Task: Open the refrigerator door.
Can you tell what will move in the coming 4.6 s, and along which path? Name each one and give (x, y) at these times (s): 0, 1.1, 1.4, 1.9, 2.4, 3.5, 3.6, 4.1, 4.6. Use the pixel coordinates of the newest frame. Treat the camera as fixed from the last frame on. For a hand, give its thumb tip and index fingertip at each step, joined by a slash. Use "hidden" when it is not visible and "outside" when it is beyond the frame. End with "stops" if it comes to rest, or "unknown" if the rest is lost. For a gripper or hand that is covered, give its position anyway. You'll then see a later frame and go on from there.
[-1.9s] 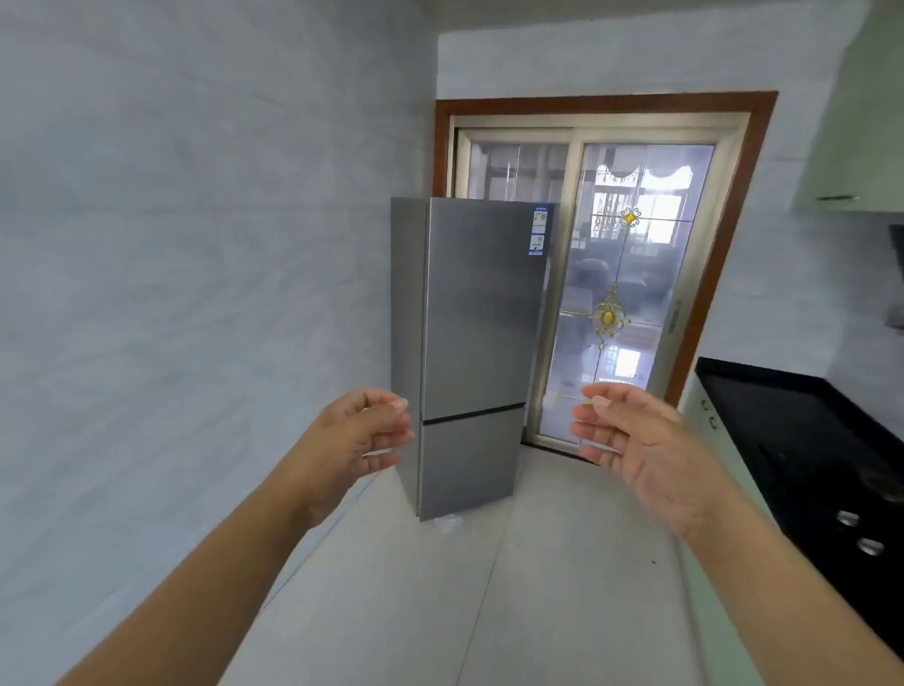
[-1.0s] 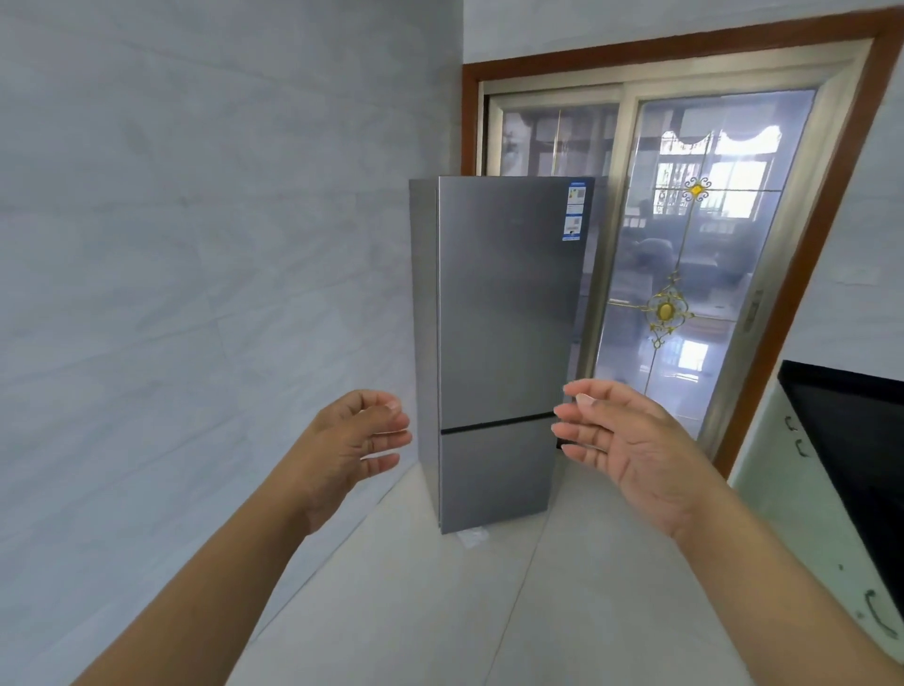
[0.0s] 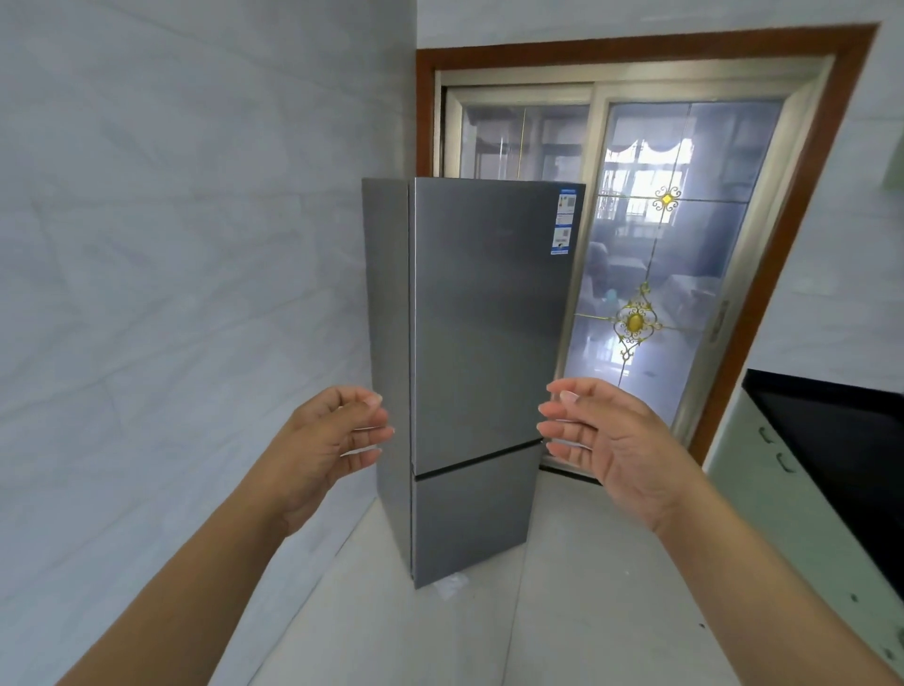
gray upper refrigerator door: (493, 328) (493, 328) (493, 328) (493, 328) (493, 328) (493, 328) (499, 312) (496, 301) (490, 299)
left hand: (371, 400)/(379, 403) (424, 339)/(425, 342) (397, 320)/(402, 322) (390, 297)/(396, 305) (397, 276)/(398, 281) (380, 238)/(380, 247) (381, 236)/(382, 245) (380, 252)/(381, 251) (397, 251)/(394, 251)
right hand: (564, 397)/(549, 392) (541, 321)/(531, 320) (507, 303)/(499, 302) (486, 291)/(480, 290) (476, 263)/(470, 263) (416, 190)/(419, 170) (412, 195)/(416, 177) (412, 197)/(417, 176) (414, 204)/(415, 187)

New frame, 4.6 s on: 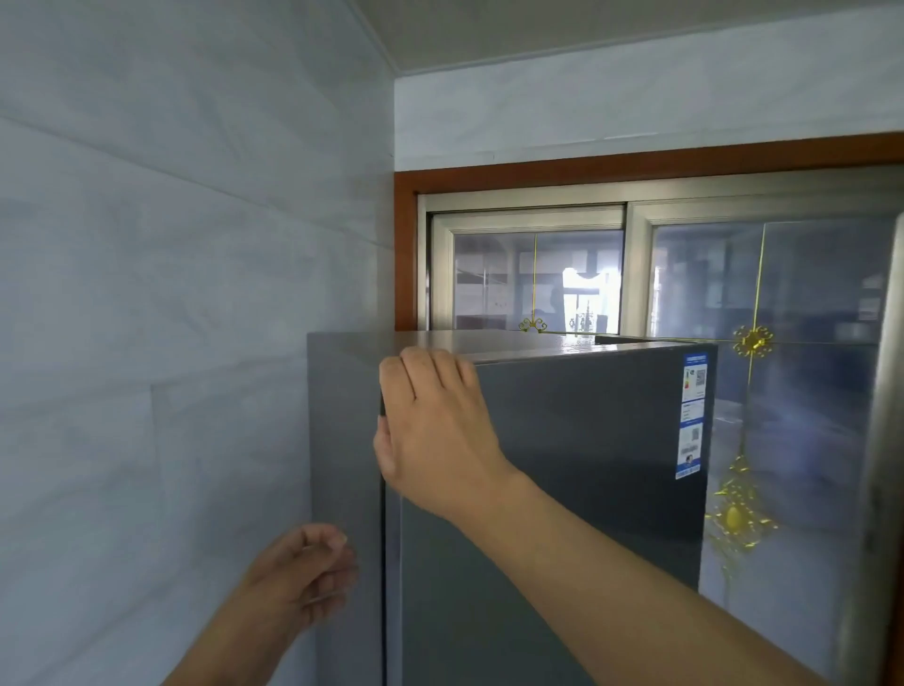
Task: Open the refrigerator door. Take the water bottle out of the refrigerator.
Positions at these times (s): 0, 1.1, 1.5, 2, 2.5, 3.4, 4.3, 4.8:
gray upper refrigerator door: (558, 573) outside outside outside (825, 654) (683, 518) stops
left hand: (350, 544)/(344, 544) outside outside outside outside outside (531, 550)/(526, 553) (482, 518)/(479, 520)
right hand: (396, 430)/(400, 387) (822, 570)/(800, 444) outside outside outside outside (614, 504)/(610, 505) (534, 475)/(532, 476)

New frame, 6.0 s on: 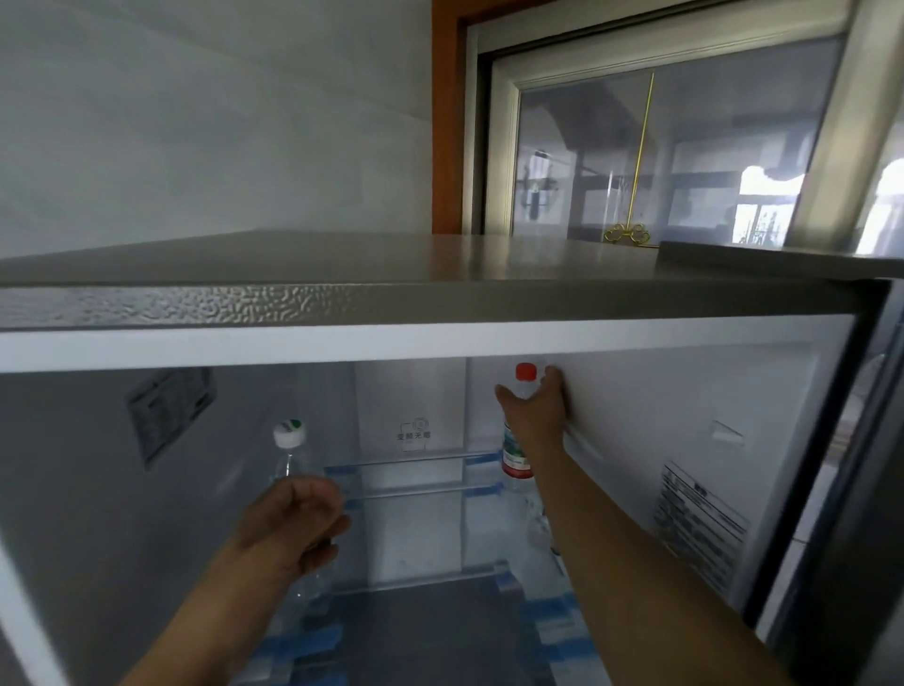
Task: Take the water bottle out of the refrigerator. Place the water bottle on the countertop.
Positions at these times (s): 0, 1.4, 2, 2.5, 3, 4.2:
left hand: (338, 514)/(341, 503) outside unknown

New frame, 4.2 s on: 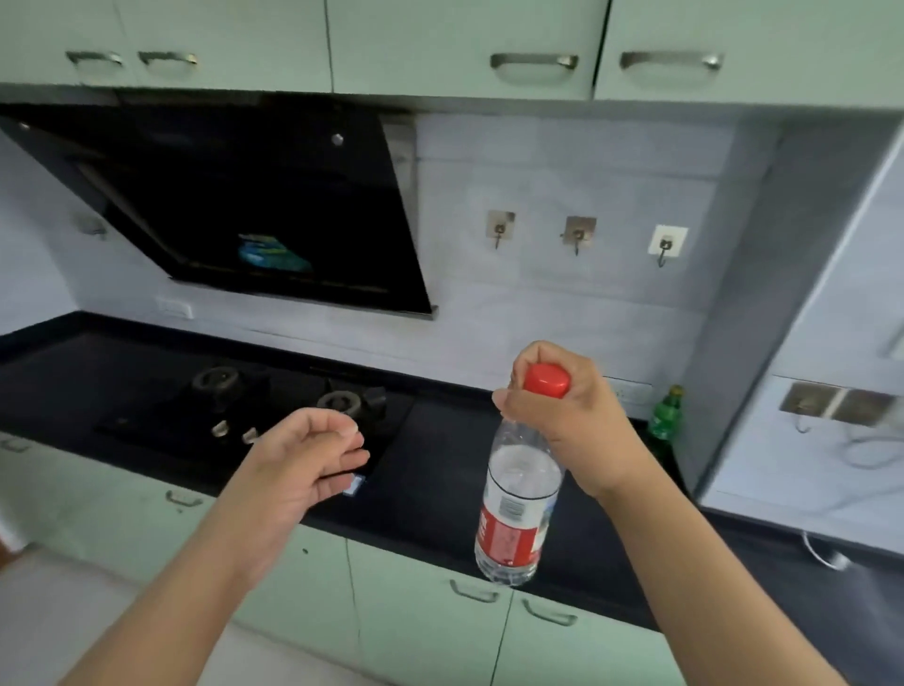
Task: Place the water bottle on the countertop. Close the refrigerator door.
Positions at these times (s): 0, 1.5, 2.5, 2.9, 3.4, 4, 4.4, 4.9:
water bottle with red cap and red label: (520, 488) (534, 444) (537, 451) (537, 451) hidden hidden hidden hidden
left hand: (353, 431)/(360, 431) (496, 362)/(497, 364) (464, 352)/(466, 355) (333, 382)/(338, 379) outside outside outside outside
right hand: (492, 398)/(526, 399) (532, 427)/(544, 431) (531, 364)/(542, 355) (436, 349)/(433, 333) (108, 394)/(102, 364) outside outside outside

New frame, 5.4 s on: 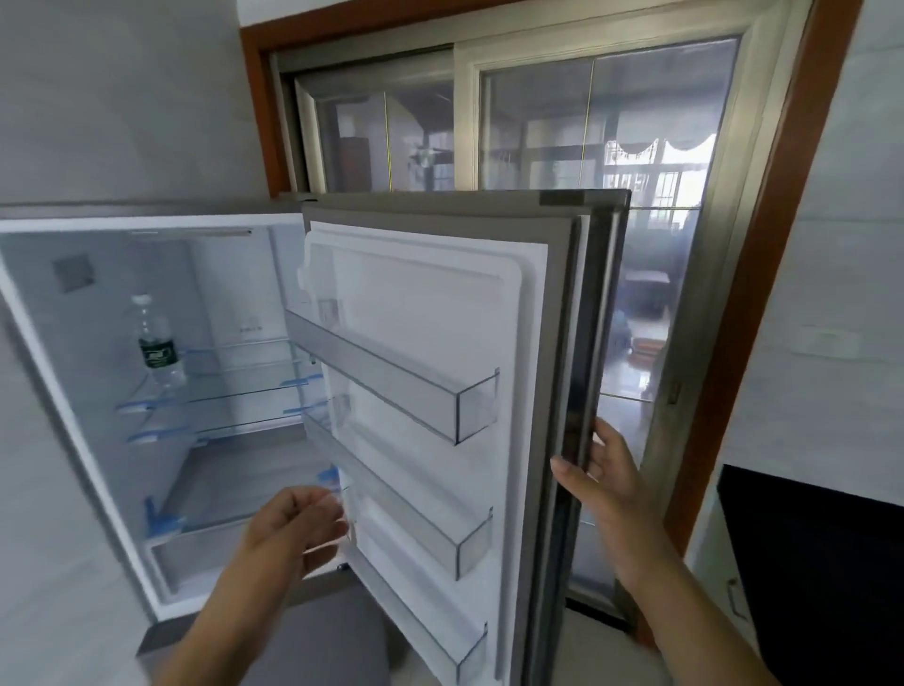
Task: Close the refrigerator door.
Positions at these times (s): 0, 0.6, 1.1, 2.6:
gray upper refrigerator door: (445, 446) (379, 492) (262, 470) (272, 390)
left hand: (334, 507)/(334, 510) (35, 658)/(58, 647) outside outside
right hand: (552, 461)/(567, 414) (290, 597)/(347, 514) outside/(41, 522) (6, 397)/(59, 378)

